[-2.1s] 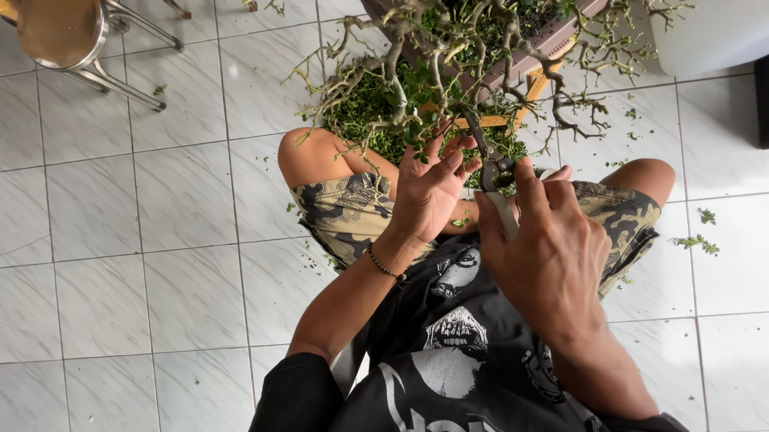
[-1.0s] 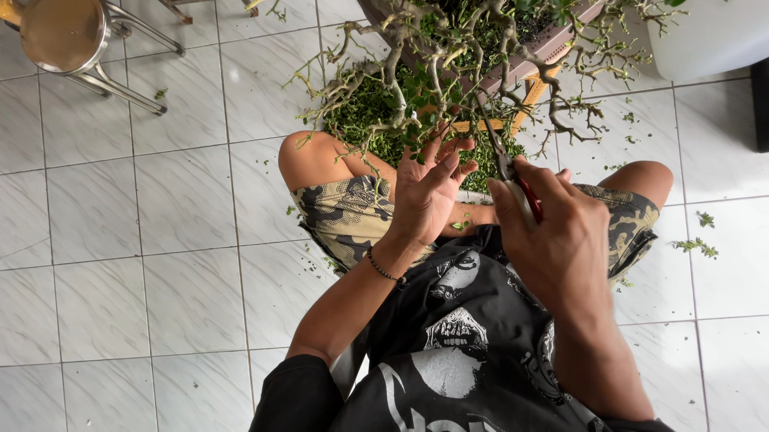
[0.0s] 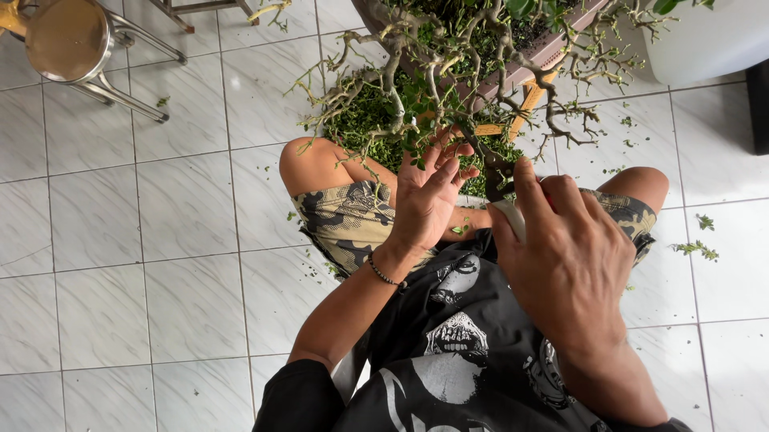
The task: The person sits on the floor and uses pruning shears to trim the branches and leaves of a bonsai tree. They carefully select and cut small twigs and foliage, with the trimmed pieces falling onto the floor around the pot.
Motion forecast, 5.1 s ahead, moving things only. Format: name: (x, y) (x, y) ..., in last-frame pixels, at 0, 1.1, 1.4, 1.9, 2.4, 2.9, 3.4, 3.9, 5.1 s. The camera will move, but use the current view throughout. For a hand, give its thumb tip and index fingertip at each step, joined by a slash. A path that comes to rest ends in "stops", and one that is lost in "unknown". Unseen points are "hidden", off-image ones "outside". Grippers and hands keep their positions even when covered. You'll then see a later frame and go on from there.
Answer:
red and white handled pruning shears: (501, 190) (494, 180) (490, 177) (483, 173) (485, 174) (492, 182) (486, 174) (508, 198) (468, 199)
left hand: (454, 164)/(439, 127) (453, 162)/(443, 131) (451, 162)/(434, 126) (450, 161)/(432, 134) (451, 162)/(432, 132) (451, 164)/(435, 132) (450, 163)/(432, 136) (428, 153)/(427, 123) (453, 165)/(435, 132)
right hand: (493, 207)/(521, 162) (480, 197)/(504, 159) (486, 189)/(486, 197) (482, 179)/(492, 210) (486, 174)/(496, 215) (475, 191)/(511, 183) (468, 188)/(509, 186) (488, 207)/(502, 190) (489, 200)/(463, 205)

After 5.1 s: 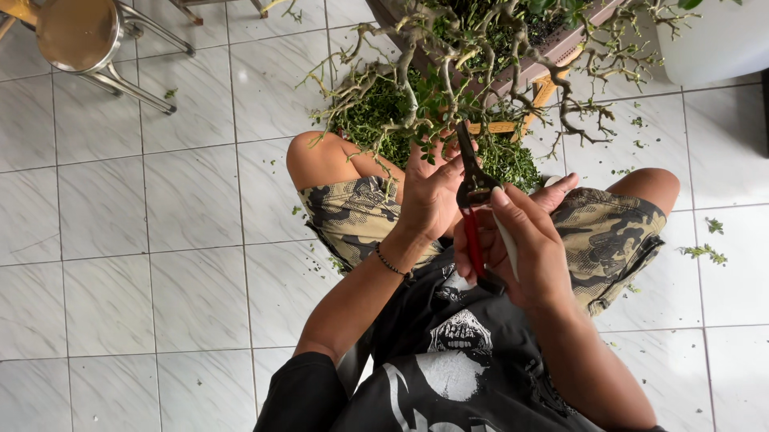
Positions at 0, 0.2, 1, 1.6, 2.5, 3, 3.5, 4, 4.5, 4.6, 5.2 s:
right hand: (500, 199)/(472, 203) (492, 197)/(471, 208) (502, 195)/(478, 211) (506, 183)/(465, 225) (500, 193)/(454, 202) (501, 194)/(448, 193) (500, 189)/(451, 196) (505, 176)/(463, 221) (495, 187)/(450, 199) (493, 190)/(446, 197) (495, 199)/(450, 198)

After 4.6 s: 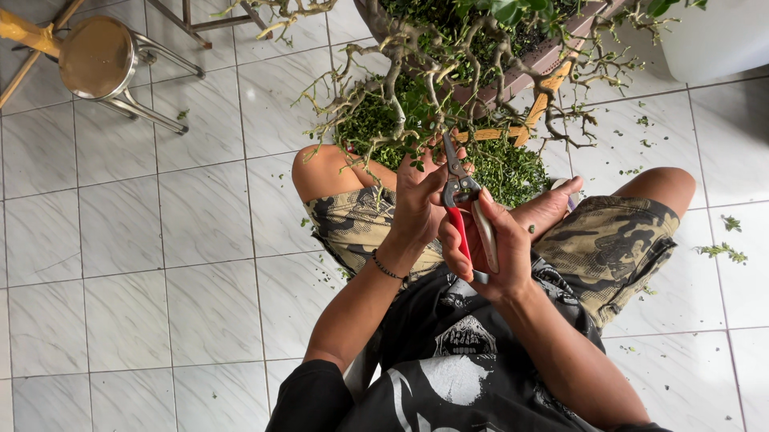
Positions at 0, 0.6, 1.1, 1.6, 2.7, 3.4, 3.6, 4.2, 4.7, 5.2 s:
right hand: (487, 192)/(441, 201) (488, 201)/(444, 201) (472, 198)/(439, 208) (482, 183)/(447, 190) (482, 188)/(458, 202) (466, 196)/(454, 211) (459, 197)/(447, 213) (460, 190)/(448, 205) (480, 198)/(448, 197) (487, 184)/(444, 187)

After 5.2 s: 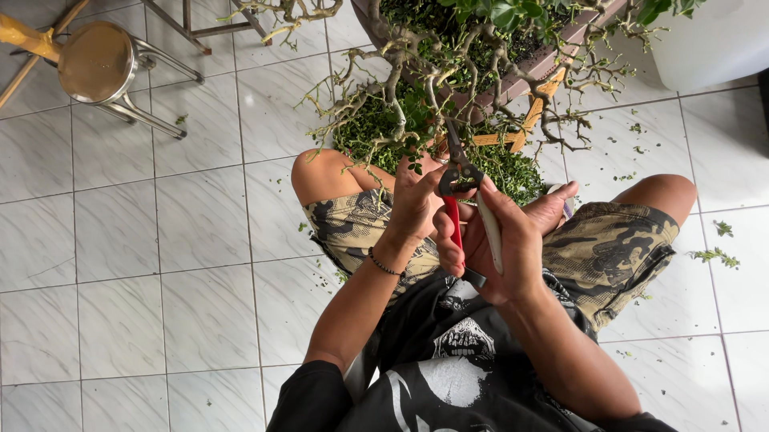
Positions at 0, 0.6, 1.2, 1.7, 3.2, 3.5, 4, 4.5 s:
red and white handled pruning shears: (463, 190) (510, 241) (559, 264) stops
left hand: (445, 181)/(436, 151) (443, 166)/(427, 118) (436, 166)/(433, 136) (430, 168)/(451, 131) (444, 137)/(432, 112) (441, 146)/(435, 133) (442, 145)/(439, 108) (449, 133)/(450, 113)
right hand: (486, 186)/(443, 188) (537, 247)/(491, 260) (552, 280)/(574, 259) stops

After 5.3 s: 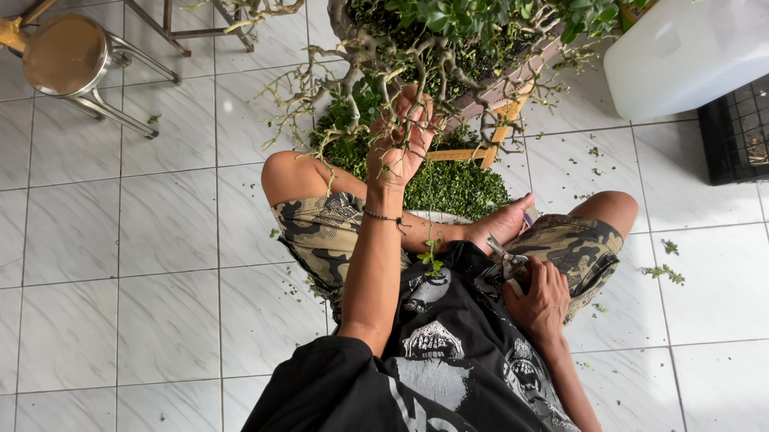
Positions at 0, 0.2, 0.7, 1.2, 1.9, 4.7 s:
red and white handled pruning shears: (513, 264) (512, 260) (510, 190) (502, 184) (506, 195) (591, 227)
left hand: (408, 124)/(412, 106) (402, 131)/(399, 123) (417, 135)/(415, 101) (406, 135)/(416, 103) (433, 152)/(448, 138) outside
right hand: (508, 285)/(527, 260) (507, 279)/(525, 254) (515, 214)/(527, 168) (521, 207)/(521, 159) (513, 224)/(526, 172) (566, 252)/(593, 239)

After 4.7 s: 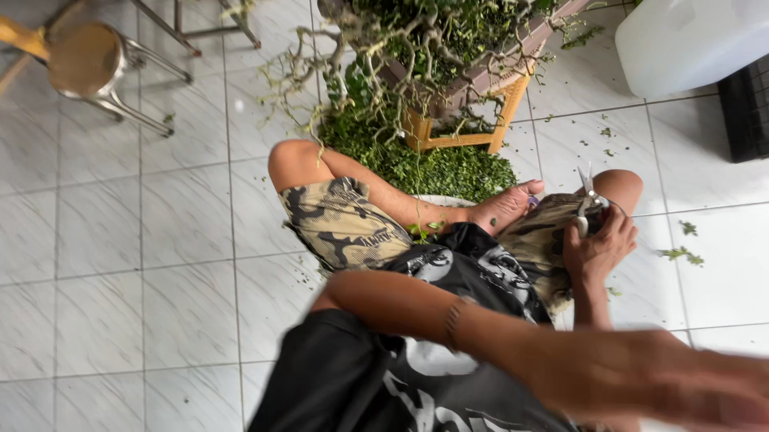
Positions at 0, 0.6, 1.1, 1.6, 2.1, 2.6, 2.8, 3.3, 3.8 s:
red and white handled pruning shears: (591, 204) (548, 238) (525, 253) (525, 252) (526, 252) (527, 252) (527, 253) (492, 244) (371, 194)
left hand: (700, 399)/(701, 428) (385, 273)/(363, 306) (378, 275)/(348, 309) (377, 276)/(350, 312) (378, 276)/(350, 312) (377, 277)/(349, 312) (375, 272)/(356, 294) (324, 130)/(330, 127) (326, 133)/(321, 116)
right hand: (566, 230)/(594, 217) (536, 252)/(566, 231) (517, 270)/(545, 244) (517, 270)/(544, 245) (516, 269)/(546, 246) (519, 271)/(544, 249) (519, 272)/(543, 249) (483, 262)/(494, 234) (364, 196)/(360, 232)

